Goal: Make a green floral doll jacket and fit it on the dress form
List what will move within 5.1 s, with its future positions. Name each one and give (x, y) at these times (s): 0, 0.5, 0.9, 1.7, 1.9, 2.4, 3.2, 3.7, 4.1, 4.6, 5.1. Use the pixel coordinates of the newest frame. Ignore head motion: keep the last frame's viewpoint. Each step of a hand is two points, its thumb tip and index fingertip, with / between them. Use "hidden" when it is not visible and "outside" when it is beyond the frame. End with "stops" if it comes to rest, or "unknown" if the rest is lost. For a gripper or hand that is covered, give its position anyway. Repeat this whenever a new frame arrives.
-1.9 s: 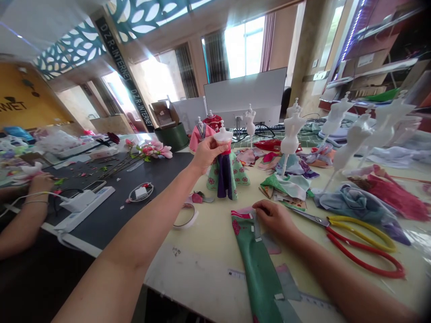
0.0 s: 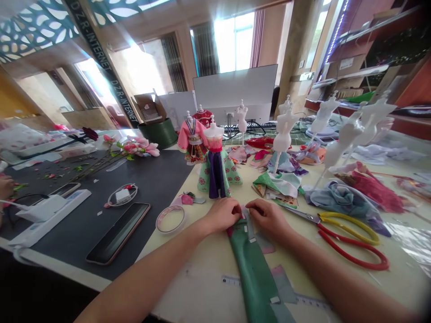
left hand: (239, 215)/(241, 215) (239, 211)/(240, 213) (239, 207)/(239, 209) (243, 207)/(243, 212) (244, 208)/(244, 212) (243, 212)/(244, 216) (244, 214)/(244, 218) (244, 212)/(245, 217) stops
right hand: (253, 210)/(246, 209) (253, 209)/(246, 209) (248, 214)/(246, 216) (251, 208)/(249, 211) (249, 211)/(247, 215) (249, 213)/(246, 217) (251, 215)/(249, 220) (249, 213)/(248, 218) (250, 208)/(247, 212) (246, 214)/(247, 218) (245, 215)/(246, 220)

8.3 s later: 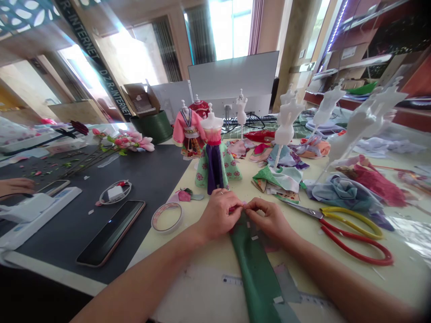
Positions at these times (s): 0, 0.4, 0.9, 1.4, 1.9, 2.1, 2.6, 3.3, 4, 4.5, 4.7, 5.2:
left hand: (241, 206)/(243, 211) (242, 207)/(244, 209) (241, 207)/(242, 211) (242, 207)/(243, 210) (239, 207)/(239, 212) (238, 205)/(237, 210) (233, 198)/(232, 202) (197, 243)/(195, 253) unknown
right hand: (248, 211)/(246, 214) (248, 210)/(246, 214) (248, 212)/(246, 215) (249, 211)/(246, 215) (248, 212)/(246, 215) (248, 211)/(247, 214) (249, 209)/(248, 214) (250, 209)/(246, 212) (249, 209)/(245, 213) (248, 208)/(245, 213) (251, 203)/(246, 209) (254, 200)/(249, 208)

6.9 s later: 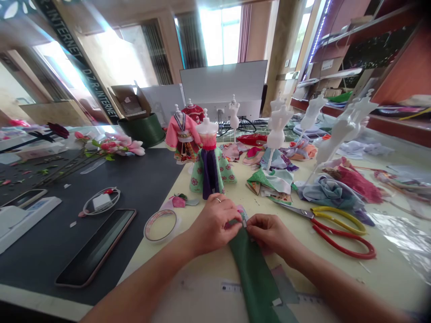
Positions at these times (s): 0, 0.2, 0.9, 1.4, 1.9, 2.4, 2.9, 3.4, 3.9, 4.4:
left hand: (240, 222)/(241, 223) (242, 227)/(244, 227) (242, 226)/(242, 232) (239, 225)/(239, 232) (238, 224)/(238, 229) (240, 225)/(241, 229) (239, 220)/(241, 224) (232, 205)/(233, 196) (241, 226)/(240, 211) (243, 231)/(239, 223)
right hand: (246, 230)/(247, 232) (246, 230)/(247, 233) (248, 230)/(247, 235) (248, 231)/(247, 234) (248, 230)/(247, 234) (246, 228)/(246, 233) (248, 229)/(248, 233) (248, 230)/(249, 234) (249, 236)/(251, 241) (250, 232)/(251, 240)

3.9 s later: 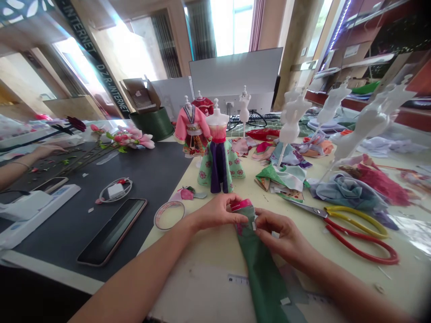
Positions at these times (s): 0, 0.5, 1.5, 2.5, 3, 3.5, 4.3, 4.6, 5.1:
left hand: (250, 221)/(248, 206) (252, 226)/(247, 218) (254, 225)/(253, 225) (251, 224)/(251, 224) (254, 226)/(252, 224) (254, 223)/(251, 223) (255, 228)/(251, 229) (256, 228)/(252, 230) (255, 225)/(252, 226)

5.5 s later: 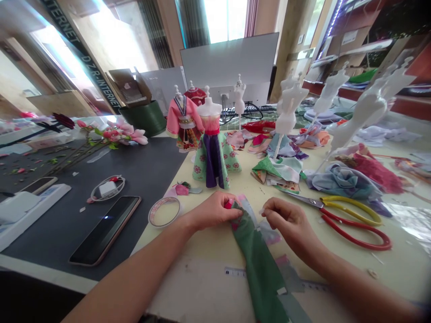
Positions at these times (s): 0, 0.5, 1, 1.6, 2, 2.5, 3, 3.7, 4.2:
green floral fabric piece: (259, 258) (258, 250) (259, 256) (260, 256) (259, 251) stops
left hand: (243, 214)/(241, 216) (243, 211)/(245, 207) (245, 207)/(244, 191) (241, 202)/(242, 198) (241, 195)/(240, 200) (236, 196)/(237, 201) (233, 196)/(234, 201) stops
right hand: (267, 215)/(266, 223) outside (257, 215)/(256, 210) (252, 214)/(249, 202) (251, 215)/(248, 203) (255, 215)/(252, 201) (256, 216)/(250, 204) (259, 210)/(252, 205) (255, 203)/(253, 209)

